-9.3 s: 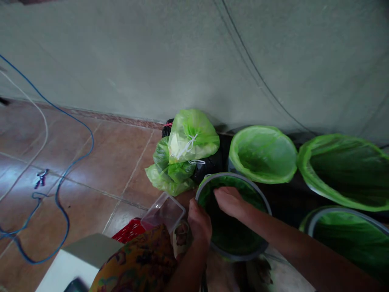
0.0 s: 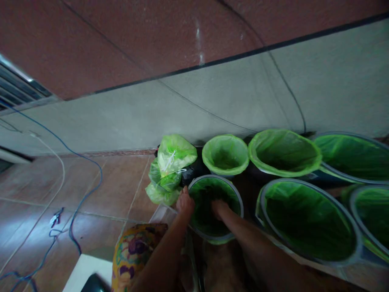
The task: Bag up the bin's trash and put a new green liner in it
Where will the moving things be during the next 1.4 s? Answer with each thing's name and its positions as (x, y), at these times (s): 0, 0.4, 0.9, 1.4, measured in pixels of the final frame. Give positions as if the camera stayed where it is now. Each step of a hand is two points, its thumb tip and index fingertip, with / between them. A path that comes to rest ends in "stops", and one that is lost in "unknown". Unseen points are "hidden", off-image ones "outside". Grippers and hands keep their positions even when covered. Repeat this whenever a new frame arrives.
right hand: (218, 215)/(214, 212) (214, 197)/(209, 193) (211, 203)/(209, 206) (208, 206)/(205, 207)

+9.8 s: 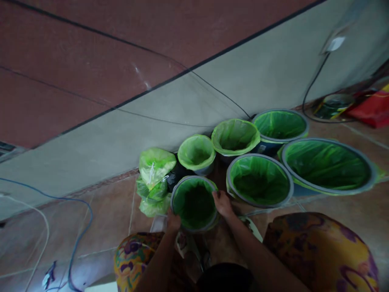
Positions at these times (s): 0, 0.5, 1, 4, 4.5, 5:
small gray-rimmed bin with green liner: (195, 204) (202, 206) (200, 203) (204, 202) stops
left hand: (178, 212)/(176, 208) (180, 211)/(181, 210) (176, 195)/(172, 195) (185, 215)/(183, 210) stops
right hand: (213, 192)/(215, 192) (217, 189)/(214, 181) (219, 197)/(221, 186) (198, 209)/(199, 205) (199, 200)/(202, 196) (198, 212)/(198, 214)

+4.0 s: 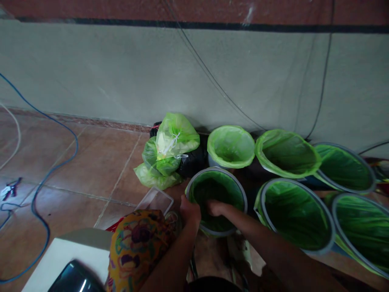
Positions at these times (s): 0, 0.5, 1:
right hand: (205, 204)/(205, 200) (210, 196)/(213, 193) (205, 208)/(203, 210)

